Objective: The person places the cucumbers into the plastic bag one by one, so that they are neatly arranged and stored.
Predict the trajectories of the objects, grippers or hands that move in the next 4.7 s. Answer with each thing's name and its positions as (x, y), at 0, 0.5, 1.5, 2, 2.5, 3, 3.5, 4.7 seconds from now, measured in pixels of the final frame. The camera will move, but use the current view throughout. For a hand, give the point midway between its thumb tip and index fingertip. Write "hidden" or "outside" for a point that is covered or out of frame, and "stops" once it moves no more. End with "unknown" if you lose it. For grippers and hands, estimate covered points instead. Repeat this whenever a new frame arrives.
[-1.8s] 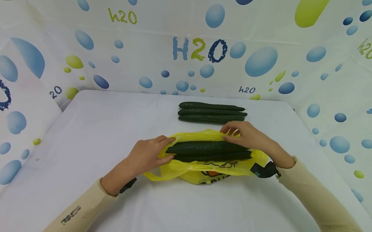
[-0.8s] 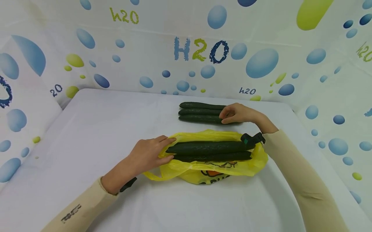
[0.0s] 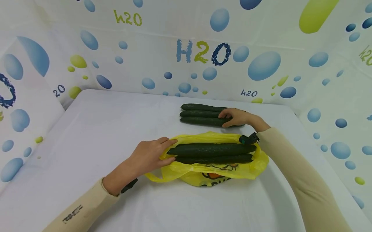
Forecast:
dark green cucumber: (213, 122) (213, 122) (216, 120) (218, 120) (222, 115) (219, 116) (216, 122) (205, 159)
right hand: (216, 122) (217, 123) (221, 122) (223, 121) (227, 118) (228, 120) (227, 126) (216, 159)

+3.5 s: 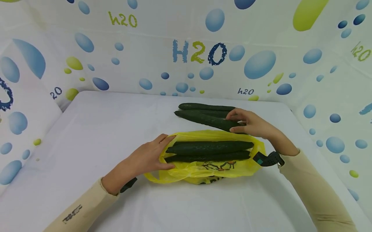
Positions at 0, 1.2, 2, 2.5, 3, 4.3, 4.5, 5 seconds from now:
dark green cucumber: (213, 121) (202, 158) (205, 162) (206, 164) (206, 166) stops
right hand: (224, 125) (214, 158) (216, 162) (217, 166) (219, 168) (221, 152) (220, 147) (224, 127)

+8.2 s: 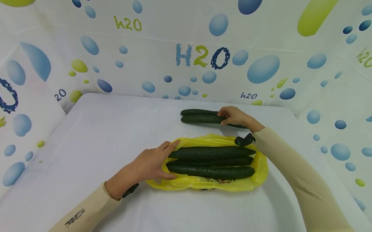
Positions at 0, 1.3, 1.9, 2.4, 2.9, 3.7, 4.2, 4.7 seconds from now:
dark green cucumber: (214, 119) (212, 120) (208, 128) (207, 139) (204, 155) (210, 165) stops
right hand: (215, 119) (216, 121) (217, 129) (218, 139) (215, 153) (218, 164) (216, 165) (216, 166)

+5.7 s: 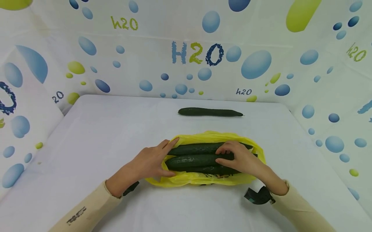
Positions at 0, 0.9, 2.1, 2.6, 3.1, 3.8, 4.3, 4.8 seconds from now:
right hand: (212, 159) (212, 146) (213, 125) (209, 117) (205, 112) stops

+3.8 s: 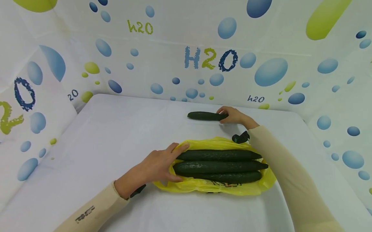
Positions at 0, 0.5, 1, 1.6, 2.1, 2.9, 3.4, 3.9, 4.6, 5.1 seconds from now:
dark green cucumber: (219, 117) (219, 118) (219, 118) (222, 116) (222, 108) (216, 111) (217, 116) (221, 127) (223, 148) (222, 154)
left hand: (182, 164) (181, 163) (181, 163) (183, 165) (183, 154) (179, 154) (181, 158) (184, 162) (183, 166) (183, 160)
right hand: (214, 118) (214, 118) (214, 118) (218, 116) (217, 108) (213, 112) (217, 116) (223, 128) (223, 147) (224, 153)

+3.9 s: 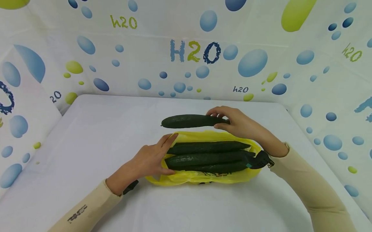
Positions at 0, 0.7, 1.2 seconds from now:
dark green cucumber: (205, 121) (207, 140) (207, 144)
right hand: (207, 121) (207, 138) (208, 143)

